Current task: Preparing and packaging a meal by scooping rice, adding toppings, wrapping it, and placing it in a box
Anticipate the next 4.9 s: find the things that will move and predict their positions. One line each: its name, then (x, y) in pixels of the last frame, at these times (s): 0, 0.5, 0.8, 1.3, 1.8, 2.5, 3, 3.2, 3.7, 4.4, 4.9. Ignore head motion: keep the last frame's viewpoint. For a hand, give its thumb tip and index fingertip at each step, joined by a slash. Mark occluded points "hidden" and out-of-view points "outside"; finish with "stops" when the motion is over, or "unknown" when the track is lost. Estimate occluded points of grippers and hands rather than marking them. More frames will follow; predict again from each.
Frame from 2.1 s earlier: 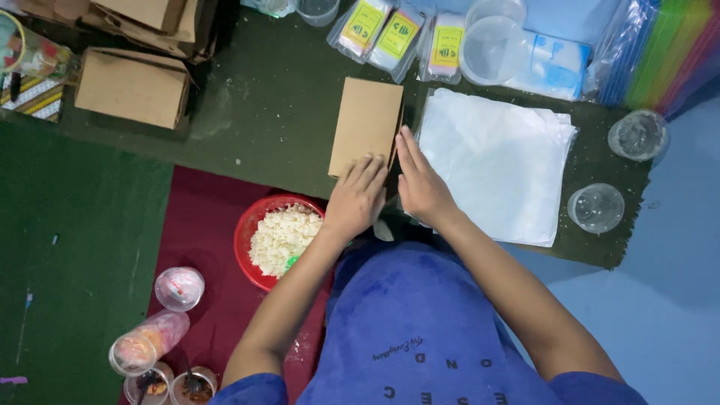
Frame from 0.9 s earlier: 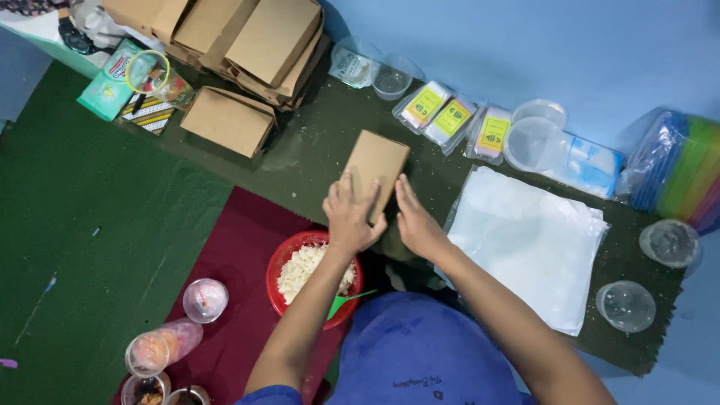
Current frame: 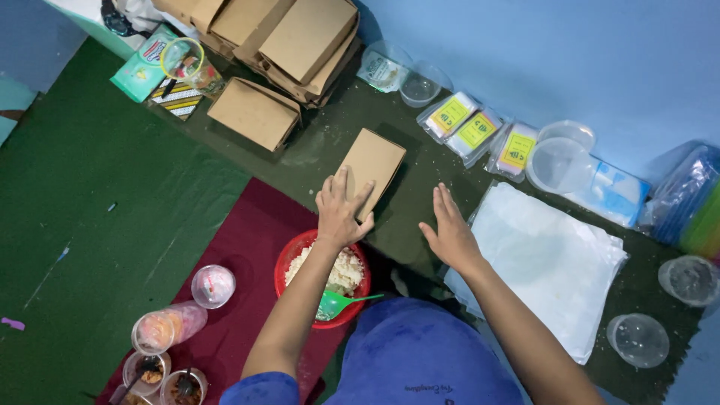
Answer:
brown cardboard food box: (308, 36) (308, 36) (308, 36) (317, 36) (460, 193) (475, 210) (449, 200) (455, 198) (448, 196) (442, 197) (435, 196)
left hand: (371, 216)/(372, 183) (342, 127)/(316, 101) (337, 85)/(300, 46) (308, 73)/(300, 54) (433, 234)/(432, 214) (450, 254)/(445, 210) (357, 199)/(357, 199) (373, 214)/(369, 202) (427, 252)/(428, 249) (439, 240)/(436, 243) (438, 238)/(434, 242)
right hand: (422, 226)/(436, 190) (427, 227)/(444, 191) (441, 232)/(459, 196) (449, 234)/(469, 200) (459, 235)/(467, 222) (462, 242)/(469, 233) (471, 239)/(475, 228) (468, 248)/(481, 227) (454, 267)/(453, 261) (449, 251)/(454, 253) (448, 246)/(455, 249)

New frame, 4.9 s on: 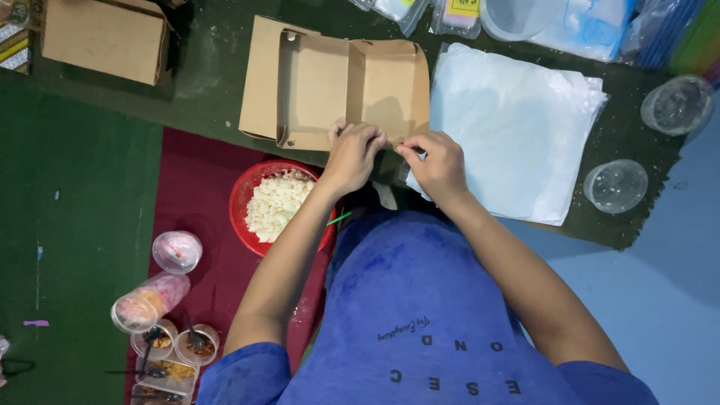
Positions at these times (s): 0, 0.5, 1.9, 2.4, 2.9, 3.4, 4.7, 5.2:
left hand: (385, 139)/(382, 145) (388, 142)/(385, 145) (379, 154)/(375, 145) (295, 155)/(281, 122) (294, 149)/(292, 128) (281, 143)/(286, 136) (276, 140)/(284, 137) (289, 150)/(292, 147)
right hand: (397, 146)/(406, 147) (395, 149)/(402, 146) (395, 160)/(402, 145) (398, 161)/(419, 124) (335, 164)/(334, 131) (309, 138)/(308, 136) (307, 138)/(301, 137) (305, 140)/(301, 139)

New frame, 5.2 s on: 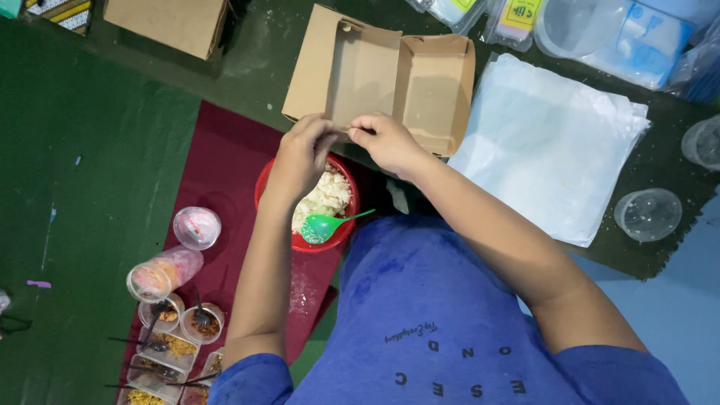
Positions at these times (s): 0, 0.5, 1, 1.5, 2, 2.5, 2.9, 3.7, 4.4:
brown cardboard food box: (399, 88) (401, 86) (416, 87) (420, 91) (404, 89) (370, 81) stops
stack of white wrapping sheets: (549, 147) (549, 147) (549, 147) (549, 147) (549, 147) (552, 150) (549, 152) (566, 150) (501, 163)
small clear plastic cup: (648, 215) (648, 215) (648, 215) (648, 215) (648, 215) (648, 215) (648, 215) (648, 215) (584, 153)
left hand: (337, 136)/(340, 134) (342, 142)/(340, 122) (374, 141)/(372, 113) (456, 151)/(460, 145) (458, 158)/(457, 117) (472, 187)/(487, 153) (492, 187)/(490, 155) (486, 169)/(487, 151) (430, 228)/(430, 216)
right hand: (350, 130)/(345, 129) (349, 134)/(344, 130) (475, 143)/(497, 118) (453, 152)/(466, 128) (491, 176)/(499, 160) (567, 208)/(605, 197) (581, 215)/(604, 205) (621, 208)/(653, 198) (551, 171)/(590, 135)

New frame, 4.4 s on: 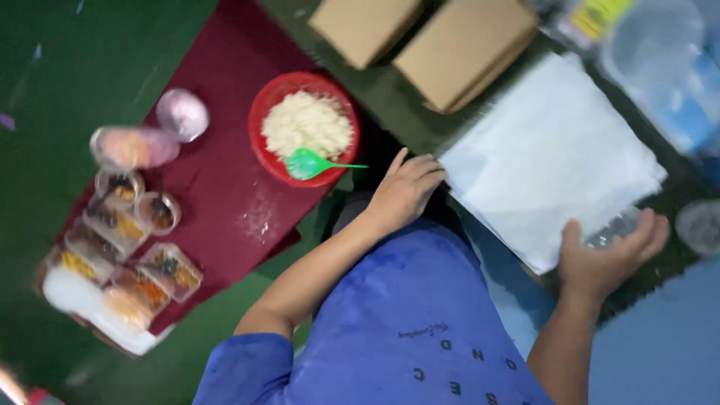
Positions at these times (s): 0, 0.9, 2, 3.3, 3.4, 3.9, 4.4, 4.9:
small clear plastic cup: (613, 231) (333, 127) (333, 136) (267, 148) (262, 149) (265, 141) (269, 168) (269, 168)
red bowl of rice: (304, 129) (304, 129) (304, 129) (304, 129) (304, 129) (304, 129) (304, 129) (354, 127)
left hand: (437, 186)/(445, 177) (283, 177)/(280, 173) (283, 206)/(283, 199) (354, 206)/(361, 223) (346, 207)/(353, 223) (312, 188)/(319, 196) (315, 227)/(319, 221) (270, 215)/(257, 203)
right hand: (574, 222)/(640, 211) (333, 151)/(320, 92) (345, 159)/(324, 100) (278, 170)/(271, 126) (274, 171)/(268, 127) (276, 163)/(273, 121) (289, 189)/(298, 145) (393, 135)/(399, 134)

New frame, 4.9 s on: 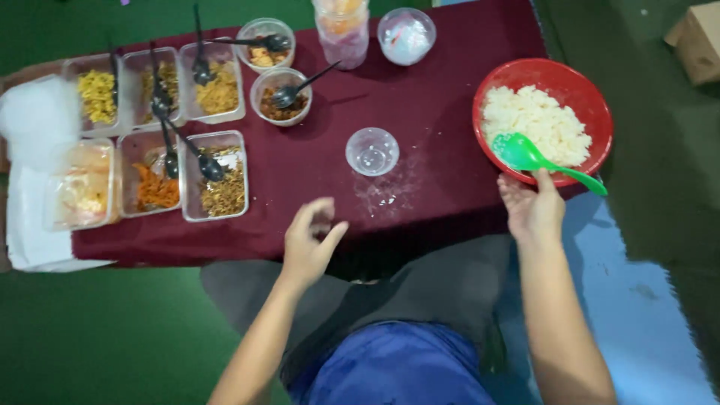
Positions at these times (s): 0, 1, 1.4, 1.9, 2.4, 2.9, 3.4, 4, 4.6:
small clear plastic cup: (372, 152) (327, 160) (326, 165) (330, 158) (329, 160) (330, 156) (330, 156) (327, 158) (336, 168)
red bowl of rice: (542, 121) (457, 134) stops
green plastic rice scoop: (525, 155) (525, 155) (525, 155) (460, 164) (477, 124) (455, 136) (429, 155) (436, 141) (355, 157)
left hand: (345, 226)/(332, 203) (348, 183)/(308, 136) (346, 187)/(305, 135) (348, 185)/(304, 133) (352, 187)/(307, 135) (407, 177)/(390, 149) (410, 175)/(394, 148) (350, 189)/(301, 131) (353, 200)/(312, 143)
right hand: (539, 166)/(530, 173) (479, 180)/(477, 175) (486, 195)/(506, 200) (491, 171)/(496, 162) (501, 144)/(504, 133) (472, 160)/(476, 147) (446, 173)/(448, 166) (451, 159)/(448, 145) (376, 176)/(366, 164)

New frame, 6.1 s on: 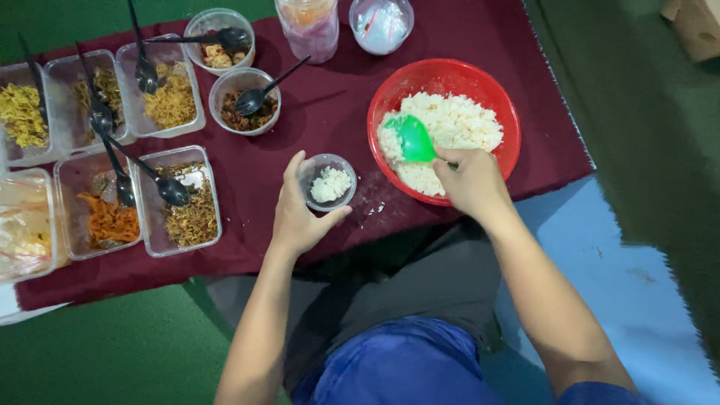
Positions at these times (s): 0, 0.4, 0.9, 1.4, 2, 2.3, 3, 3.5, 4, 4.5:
green plastic rice scoop: (413, 139) (405, 146) (326, 178) (352, 162) (331, 181) (330, 181) (416, 127) (411, 133) (416, 142) (334, 176)
left hand: (348, 210)/(299, 149) (347, 213)/(292, 150) (346, 214)/(286, 151) (349, 213)/(288, 148) (348, 213)/(282, 149) (348, 212)/(284, 149) (347, 212)/(291, 147) (348, 213)/(296, 150) (347, 213)/(293, 149) (347, 215)/(288, 150)
right hand: (435, 165)/(433, 150) (437, 167)/(428, 151) (371, 196)/(353, 184) (380, 192)/(376, 173) (362, 199)/(352, 188) (363, 199)/(354, 188) (438, 158)/(438, 143) (435, 160)/(436, 146) (446, 165)/(437, 157) (377, 201)/(362, 188)

